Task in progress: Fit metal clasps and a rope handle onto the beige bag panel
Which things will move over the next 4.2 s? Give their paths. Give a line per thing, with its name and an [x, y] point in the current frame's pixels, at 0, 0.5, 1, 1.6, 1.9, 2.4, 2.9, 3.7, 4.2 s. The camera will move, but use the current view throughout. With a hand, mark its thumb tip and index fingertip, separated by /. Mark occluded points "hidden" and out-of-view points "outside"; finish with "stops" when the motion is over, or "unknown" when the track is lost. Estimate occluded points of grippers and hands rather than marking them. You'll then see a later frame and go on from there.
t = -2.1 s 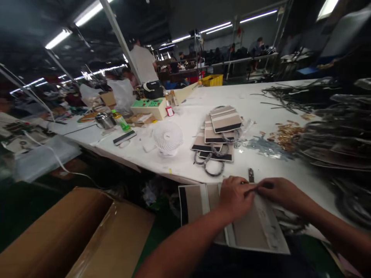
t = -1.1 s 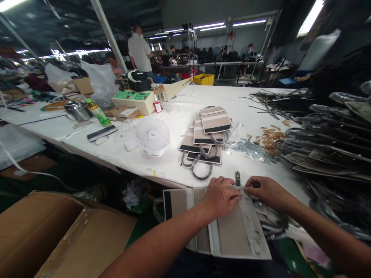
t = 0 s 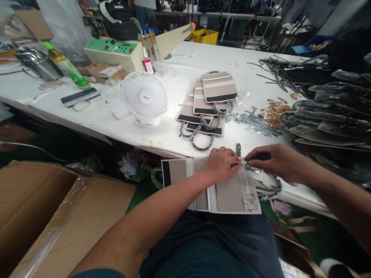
slim metal hand tool: [261, 156] [263, 188] [257, 192] [255, 194] [256, 193] [266, 197] [262, 183] [259, 184] [259, 184]
small silver backing plate: [243, 161] [250, 186] [246, 187] [245, 186] [246, 186] [249, 190] [245, 184] stops
left hand: [240, 166]/[239, 165] [246, 179]/[240, 165] [246, 180]/[240, 165] [246, 179]/[240, 165] [246, 179]/[240, 165] [246, 180]/[240, 165] [244, 176]/[241, 166] stops
right hand: [245, 161]/[246, 162] [256, 187]/[249, 186] [250, 188]/[248, 189] [250, 187]/[247, 189] [252, 186]/[248, 189] [255, 190]/[253, 190] [246, 182]/[245, 182] stops

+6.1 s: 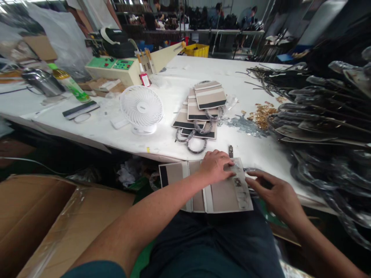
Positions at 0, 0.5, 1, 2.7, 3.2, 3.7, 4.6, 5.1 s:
beige and burgundy bag panel with handles: [206, 188] [206, 190] [206, 189] [212, 193] [212, 190] [210, 188] stops
slim metal hand tool: [263, 182] [254, 159] [241, 158] [246, 155] [240, 155] [245, 159] [263, 170] [260, 172]
left hand: [235, 174]/[232, 165] [233, 170]/[233, 164] [228, 167]/[227, 158] [234, 162]/[222, 164] [234, 163]/[222, 164] [243, 198]/[240, 176] [236, 213]/[243, 184] [235, 212]/[242, 184]
right hand: [250, 174]/[251, 175] [276, 138]/[271, 151] [237, 146]/[241, 164] [246, 136]/[252, 151] [247, 136]/[252, 152] [243, 140]/[248, 155] [273, 148]/[272, 162] [278, 155]/[278, 165]

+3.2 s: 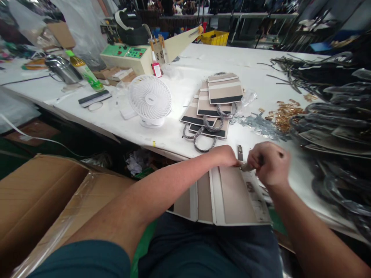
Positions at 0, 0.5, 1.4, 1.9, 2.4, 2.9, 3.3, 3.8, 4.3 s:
beige and burgundy bag panel with handles: [216, 195] [214, 194] [213, 190] [212, 191] [213, 191] [211, 191] [211, 192] [210, 194] [236, 251]
slim metal hand tool: [252, 164] [258, 168] [279, 184] [274, 185] [253, 179] [248, 184] [257, 189] outside outside
left hand: [243, 169]/[230, 169] [250, 210]/[249, 185] [239, 223]/[251, 193] [239, 222]/[250, 194] [239, 224]/[249, 195] [239, 222]/[249, 194] [241, 225]/[249, 195] [245, 226]/[252, 203] [194, 229]/[201, 181]
right hand: [264, 142]/[268, 161] [259, 147]/[262, 164] [296, 160]/[293, 177] [300, 169]/[298, 179] [241, 164]/[250, 183] [234, 175]/[246, 191] [271, 169]/[275, 189] [361, 276]/outside [334, 243]/[310, 191]

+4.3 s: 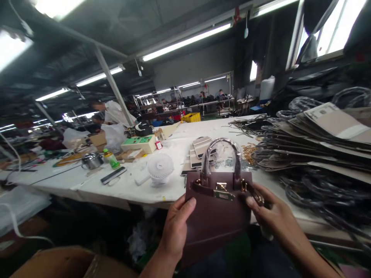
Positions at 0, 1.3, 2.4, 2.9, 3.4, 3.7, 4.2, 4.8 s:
beige and burgundy bag panel with handles: [217, 216] [224, 211] [259, 199] [266, 238] [265, 228] [263, 225] [260, 224] [257, 222]
slim metal hand tool: [263, 216] [260, 206] hidden [246, 193] [253, 189] [242, 197] [247, 200] [236, 197]
small silver backing plate: hidden hidden [235, 177] [238, 224] [237, 212] stops
right hand: [245, 197]/[245, 185] [251, 182]/[256, 195] unknown

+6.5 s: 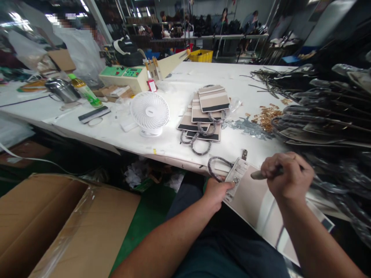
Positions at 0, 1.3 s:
beige and burgundy bag panel with handles: [270, 208] [262, 203]
slim metal hand tool: [268, 173] [250, 177]
left hand: [236, 185]/[235, 180] [240, 181]/[240, 163]
right hand: [275, 156]/[281, 171] [248, 173]/[243, 168]

